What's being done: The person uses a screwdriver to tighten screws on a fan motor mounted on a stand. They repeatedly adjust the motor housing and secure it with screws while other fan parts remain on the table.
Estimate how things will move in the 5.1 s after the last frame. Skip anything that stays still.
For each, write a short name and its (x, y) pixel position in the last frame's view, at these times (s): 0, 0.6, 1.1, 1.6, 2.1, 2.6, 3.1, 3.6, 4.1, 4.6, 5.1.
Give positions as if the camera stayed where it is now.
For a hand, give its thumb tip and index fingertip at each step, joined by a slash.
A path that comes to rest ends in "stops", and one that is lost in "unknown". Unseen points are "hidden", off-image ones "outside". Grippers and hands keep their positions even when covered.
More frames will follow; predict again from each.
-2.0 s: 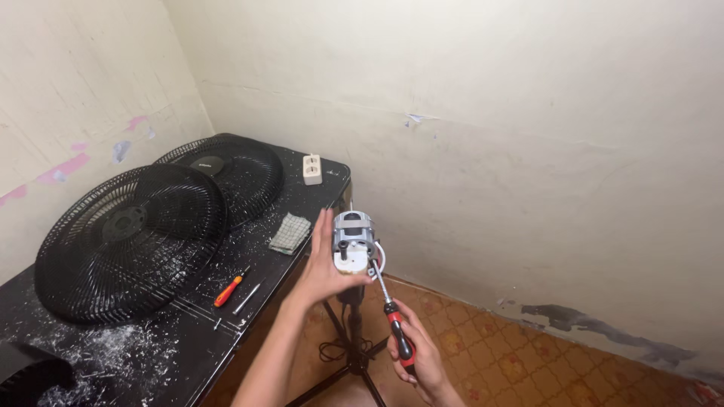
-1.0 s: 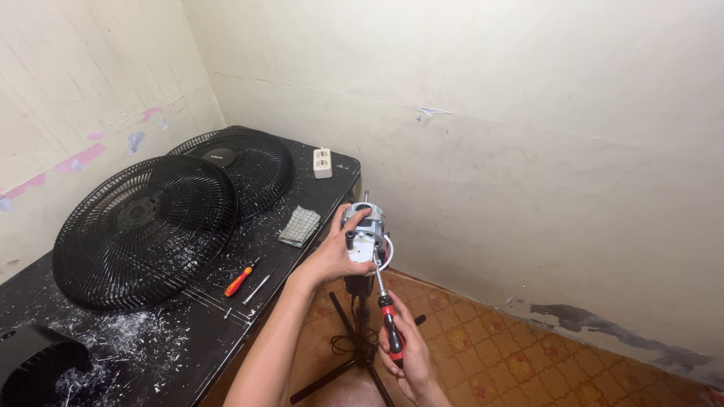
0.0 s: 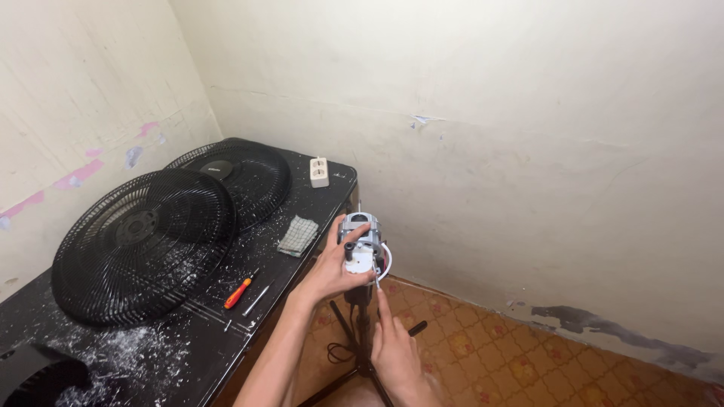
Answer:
large red and black screwdriver: (378, 287) (377, 317) (373, 302) (374, 313) (368, 307) (362, 305) (362, 306) (365, 303) (365, 310) (375, 306) (383, 294)
fan motor on black stand: (361, 242) (354, 242) (351, 242) stops
left hand: (370, 280)/(369, 225) (367, 279)/(360, 223) (363, 277)/(354, 223) (348, 280)/(304, 231) (372, 353)/(379, 335) (372, 357)/(379, 343) (372, 353)/(369, 340) (370, 353)/(379, 339) (304, 202)/(314, 195) (350, 216)/(356, 211) (347, 216)/(351, 211)
right hand: (377, 327)/(383, 290) (386, 313)/(364, 298) (370, 305)/(374, 281) (373, 301)/(361, 293) (372, 289)/(352, 289) (366, 290)/(358, 292) (368, 289)/(351, 286) (372, 291)/(351, 302) (369, 300)/(356, 315) (377, 300)/(369, 314) (383, 307)/(396, 302)

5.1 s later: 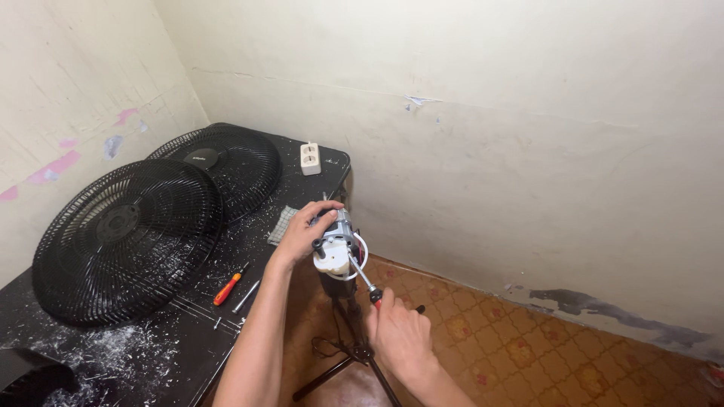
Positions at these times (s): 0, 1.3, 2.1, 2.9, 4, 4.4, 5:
large red and black screwdriver: (376, 296) (374, 303) (364, 320) (364, 315) (372, 325) (336, 327) (202, 300)
left hand: (335, 214)/(340, 207) (332, 216)/(336, 213) (330, 216)/(336, 215) (329, 216)/(336, 215) (312, 288)/(304, 292) (339, 357)/(330, 339) (198, 321)/(193, 308)
right hand: (376, 310)/(389, 305) (370, 328)/(367, 281) (373, 315)/(360, 289) (357, 316)/(357, 284) (366, 327)/(375, 311) (330, 333)/(343, 318) (385, 285)/(390, 275)

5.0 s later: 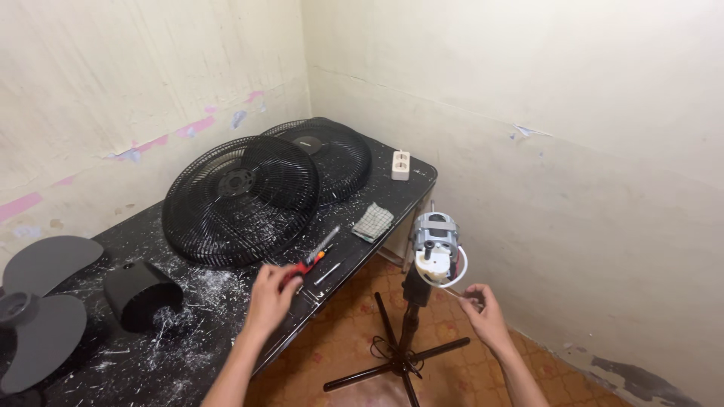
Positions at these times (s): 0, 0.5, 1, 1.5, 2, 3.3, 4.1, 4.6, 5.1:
large red and black screwdriver: (308, 261) (307, 236) (310, 243) stops
fan motor on black stand: (436, 244) (433, 245) (432, 242) (429, 246) (456, 254) (451, 266) (466, 250) (457, 254) (469, 257)
left hand: (299, 279)/(296, 267) (305, 248)/(296, 241) (306, 250)/(298, 241) (437, 301)/(401, 266) (446, 293)/(440, 265) (456, 301)/(437, 268) (443, 298)/(433, 256) (453, 300)/(423, 259) (443, 281)/(437, 257)
right hand: (460, 297)/(466, 289) (428, 302)/(435, 279) (417, 301)/(424, 271) (417, 292)/(421, 268) (428, 296)/(442, 284) (507, 278)/(510, 262) (458, 256)/(458, 231) (440, 264)/(455, 228) (448, 269)/(470, 233)

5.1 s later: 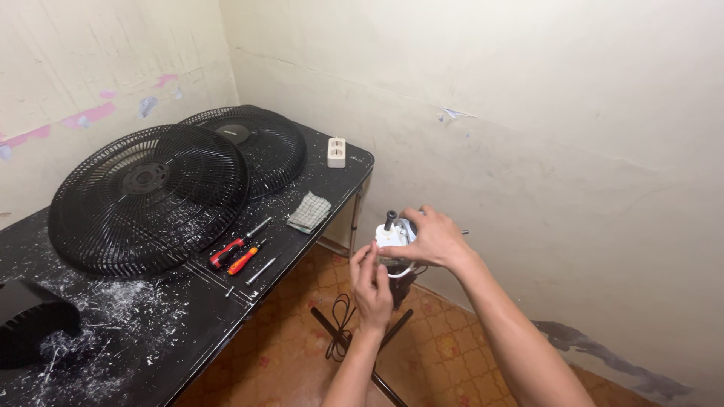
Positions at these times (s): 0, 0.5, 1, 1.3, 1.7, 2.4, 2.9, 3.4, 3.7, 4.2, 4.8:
fan motor on black stand: (400, 240) (392, 238) (386, 240) (386, 240) (385, 241) (385, 240) (387, 240) (386, 241) (387, 241) (392, 242) (393, 241)
left hand: (380, 267)/(373, 243) (390, 262)/(389, 256) (384, 264)/(387, 262) (383, 265)/(387, 263) (372, 268)/(380, 259) (382, 263)/(388, 260) (382, 262)/(387, 265) (385, 267)/(389, 263) (384, 264)/(389, 266) (389, 261)/(392, 266) (381, 270)/(388, 262)
right hand: (383, 254)/(404, 217) (376, 254)/(396, 215) (387, 238)/(391, 216) (386, 238)/(393, 217) (386, 239)/(392, 218) (385, 239)/(392, 217) (388, 246)/(391, 219) (388, 245)/(391, 220) (388, 244)/(392, 220) (394, 259)/(393, 220) (393, 244)/(395, 220)

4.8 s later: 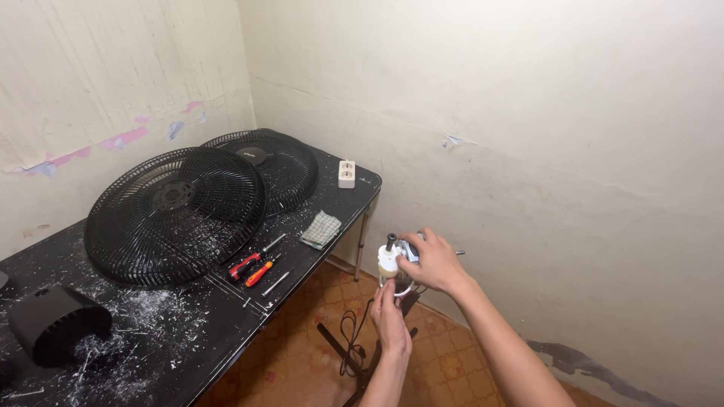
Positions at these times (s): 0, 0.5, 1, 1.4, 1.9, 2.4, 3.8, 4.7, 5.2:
small orange screwdriver: (262, 271) (262, 271) (262, 271) (262, 271) (267, 263) (365, 284) (371, 287) (377, 288) hidden
left hand: (388, 284)/(394, 277) (394, 278)/(395, 276) (384, 287)/(387, 290) (270, 286)/(266, 279) (264, 274)/(256, 264) (354, 294)/(356, 278) (363, 298)/(364, 283) (374, 295)/(380, 276) (383, 299)/(387, 274)

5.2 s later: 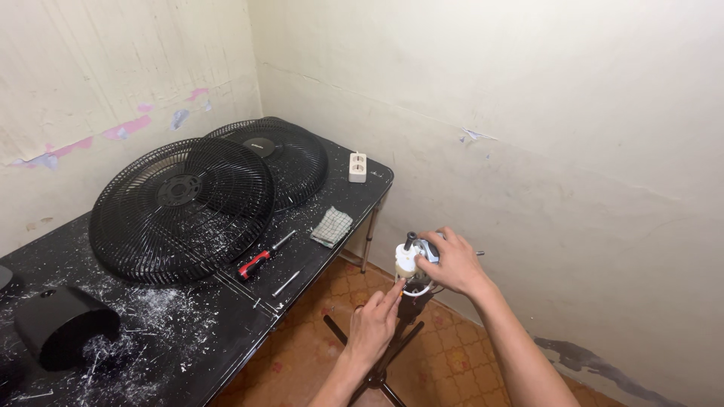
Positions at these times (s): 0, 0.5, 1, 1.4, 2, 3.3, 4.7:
left hand: (398, 303)/(403, 278) (397, 304)/(405, 279) (397, 303)/(403, 279) (400, 305)/(399, 281) (387, 294)/(382, 279) (392, 302)/(383, 286) (398, 294)/(389, 290)

